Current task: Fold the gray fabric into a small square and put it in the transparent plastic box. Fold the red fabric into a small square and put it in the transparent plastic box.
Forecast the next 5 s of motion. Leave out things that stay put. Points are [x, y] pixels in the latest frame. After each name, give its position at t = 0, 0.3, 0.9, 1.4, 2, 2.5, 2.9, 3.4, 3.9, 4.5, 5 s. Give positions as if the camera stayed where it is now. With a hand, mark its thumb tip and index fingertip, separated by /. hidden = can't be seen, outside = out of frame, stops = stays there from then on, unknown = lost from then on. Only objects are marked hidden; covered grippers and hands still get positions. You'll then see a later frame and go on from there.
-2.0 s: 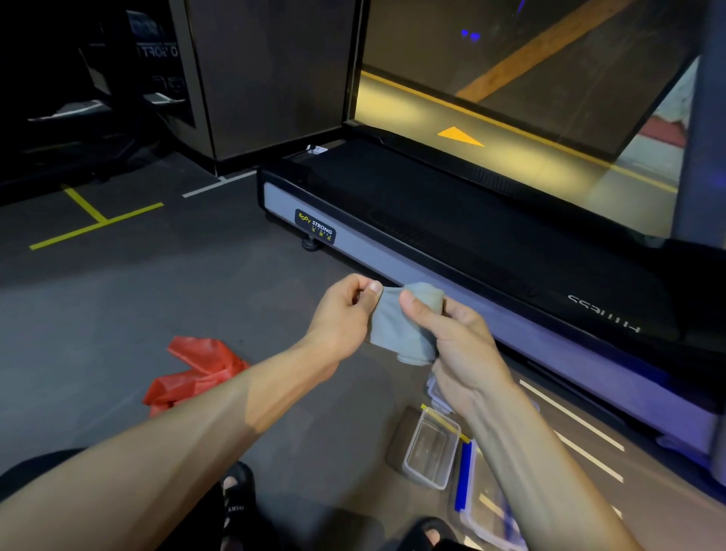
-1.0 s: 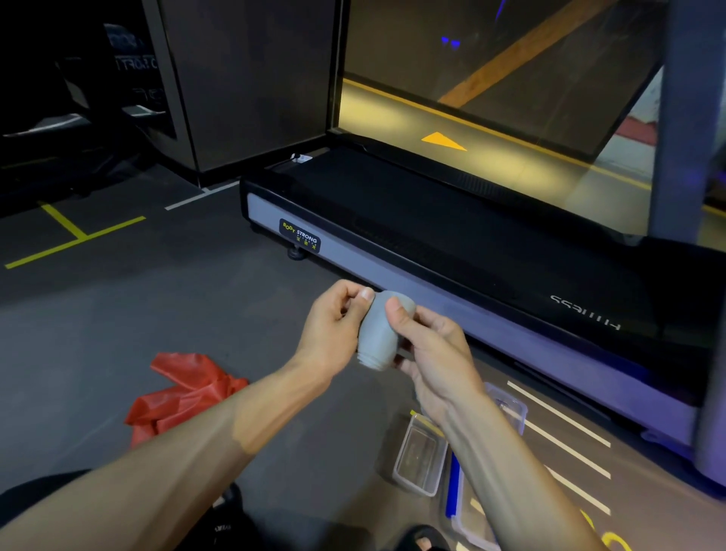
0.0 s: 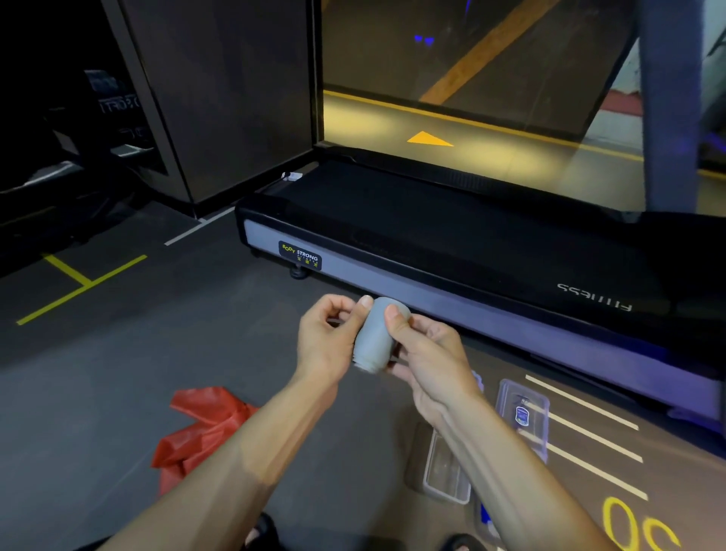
gray fabric band: [377, 335] [400, 336] [459, 343] [495, 359] [515, 474] [489, 477] [490, 469] stops
red fabric band: [202, 432] [202, 432] [202, 432] [202, 432] [202, 432] [202, 432] [202, 432] [202, 432] [202, 432] [219, 436] [272, 360]
left hand: [367, 295]/[360, 315] [387, 292]/[384, 330] [455, 337]/[472, 334] [493, 353]/[496, 365] [430, 452]/[428, 448] [433, 456]/[439, 430] [433, 454]/[441, 432] [416, 450]/[422, 430] [302, 470]/[304, 454] [219, 451]/[215, 438] [257, 291]/[265, 287]
right hand: [386, 310]/[376, 318] [409, 307]/[402, 316] [473, 331]/[450, 323] [502, 353]/[490, 351] [508, 460]/[514, 468] [485, 456]/[501, 466] [486, 455]/[498, 460] [495, 454]/[497, 454] [340, 439]/[339, 437] [326, 466]/[324, 465] [319, 404]/[325, 375]

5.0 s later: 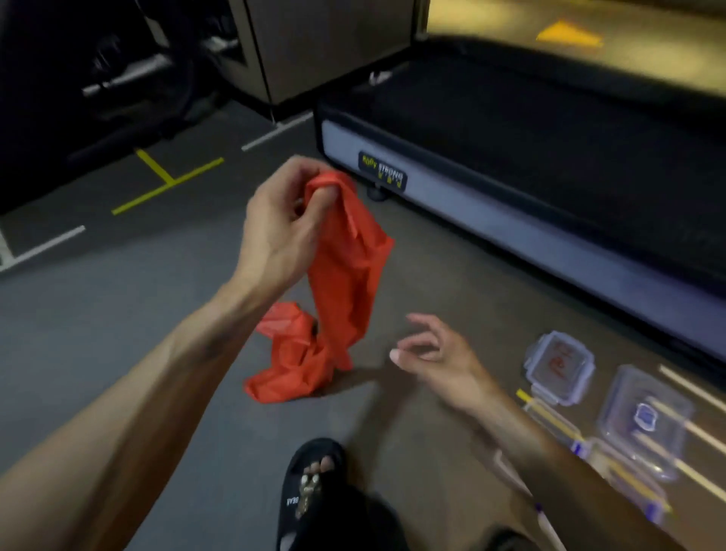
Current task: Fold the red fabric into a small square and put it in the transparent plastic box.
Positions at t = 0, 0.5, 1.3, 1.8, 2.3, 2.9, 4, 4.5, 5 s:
red fabric band: [338, 290] [442, 246] [376, 306] [512, 395] [499, 389] [478, 379] [506, 395] stops
left hand: [327, 188]/[339, 182] outside [384, 146]/[364, 88] [543, 379]/[571, 201] [555, 240]/[619, 212] [576, 264]/[614, 270] [647, 209]/[630, 232] [632, 198]/[630, 216] [617, 189]/[618, 205]
right hand: [390, 356]/[402, 321] [440, 250]/[488, 243] [490, 262]/[483, 269] [603, 180]/[546, 274] outside/[682, 323] [694, 201]/[582, 237] outside/[708, 196] outside/[705, 205] outside/[713, 199]

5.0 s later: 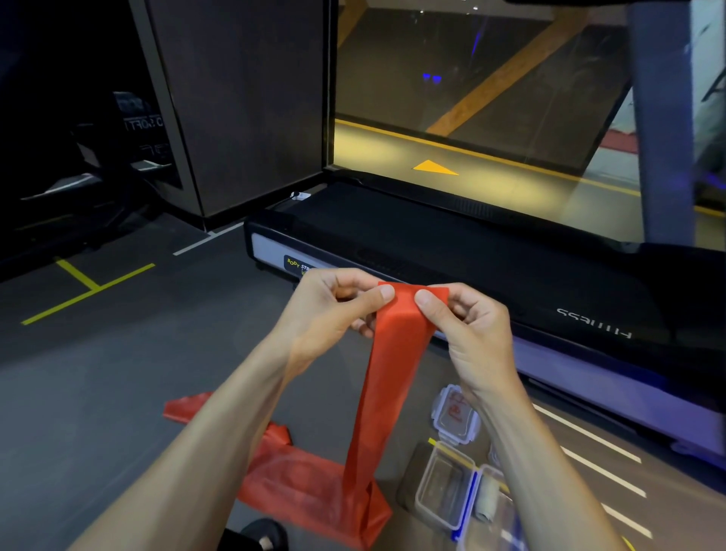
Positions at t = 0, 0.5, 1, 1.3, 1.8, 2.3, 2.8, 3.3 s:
left hand: [386, 294]/[390, 300] [386, 292]/[389, 302] [384, 285]/[387, 301] [391, 284]/[390, 303] [395, 295]/[401, 296] [383, 283]/[385, 292] [393, 296]/[386, 309] [405, 327]/[391, 343]
right hand: [421, 296]/[418, 296] [420, 298]/[420, 300] [431, 292]/[424, 294] [407, 296]/[407, 285] [413, 282]/[412, 289] [428, 284]/[425, 286] [472, 261]/[421, 284] [406, 309]/[392, 307]

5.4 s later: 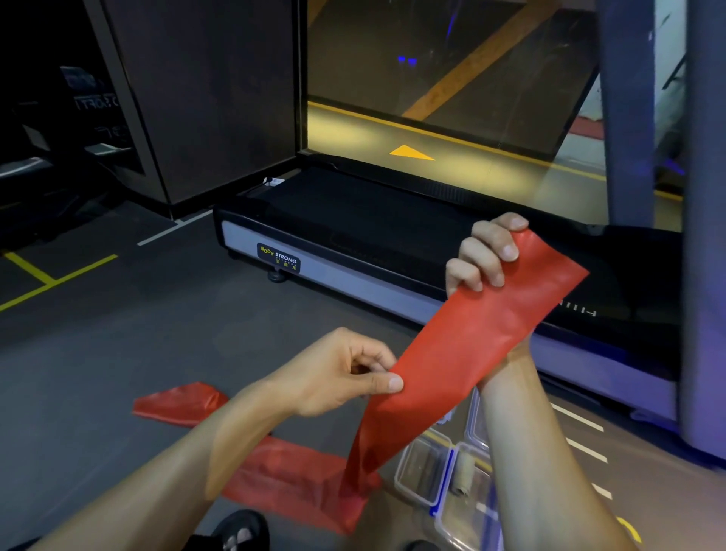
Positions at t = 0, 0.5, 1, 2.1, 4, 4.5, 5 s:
red fabric band: [414, 392] [402, 391] [346, 382] [324, 367] [338, 390] [303, 373] [318, 384]
left hand: [402, 383]/[397, 388] [398, 368]/[386, 382] [361, 348]/[350, 363] [354, 309]/[339, 316] [366, 341]/[355, 349] unknown

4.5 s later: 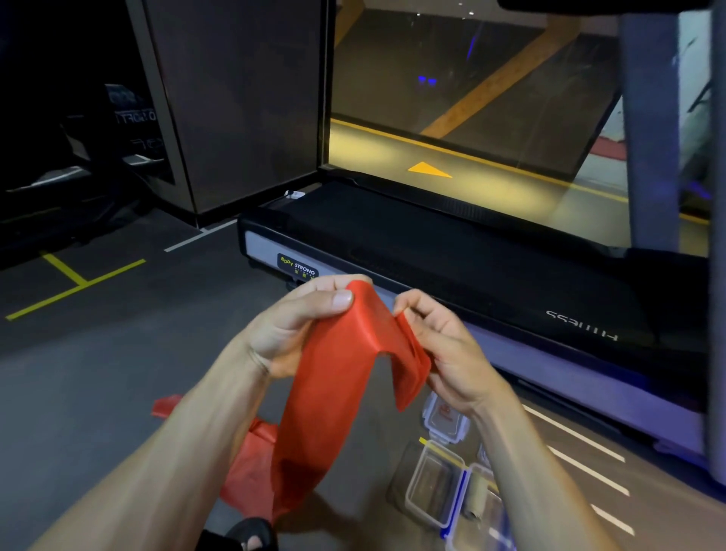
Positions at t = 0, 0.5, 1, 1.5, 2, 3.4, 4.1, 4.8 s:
red fabric band: [329, 381] [344, 392] [337, 399] [345, 398] [363, 395] [334, 388] [314, 378] [320, 391]
right hand: [400, 311]/[395, 317] [387, 307]/[380, 316] [372, 320]/[366, 322] [389, 311]/[387, 314] [453, 276]/[453, 278] [403, 298]/[396, 301] [430, 285]/[421, 285] [376, 330]/[369, 335]

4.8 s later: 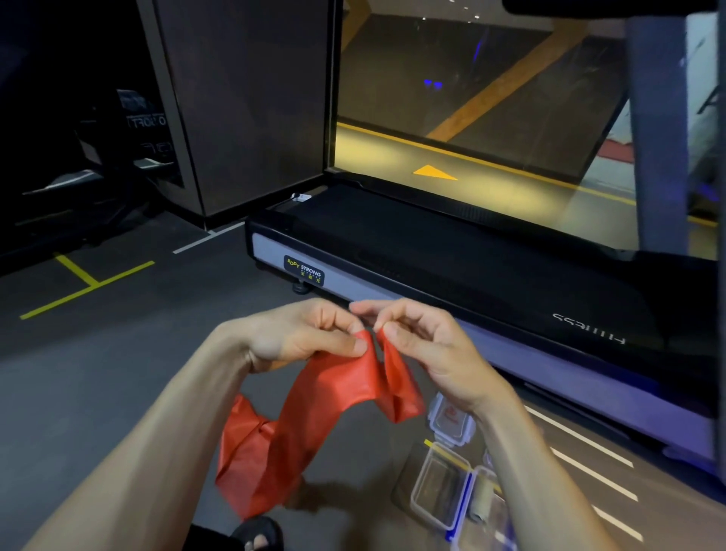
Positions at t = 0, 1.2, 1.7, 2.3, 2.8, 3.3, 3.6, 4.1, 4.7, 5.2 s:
red fabric band: [329, 389] [372, 384] [377, 379] [368, 372] [352, 391] [349, 404] [374, 382] [395, 370] [402, 369] [340, 344]
left hand: [365, 350]/[363, 362] [372, 369]/[366, 380] [380, 359]/[368, 372] [370, 349]/[366, 359] [376, 345]/[369, 362] [378, 363]/[357, 378] [370, 368]/[363, 380] [373, 362]/[364, 371] [377, 360]/[375, 369] unknown
right hand: [384, 329]/[376, 334] [442, 279]/[446, 289] [446, 291]/[456, 291] [436, 304]/[435, 310] [403, 311]/[395, 314] [380, 343]/[377, 348] [432, 290]/[429, 296] [468, 280]/[473, 283] [469, 285]/[475, 287] [394, 342]/[393, 343]

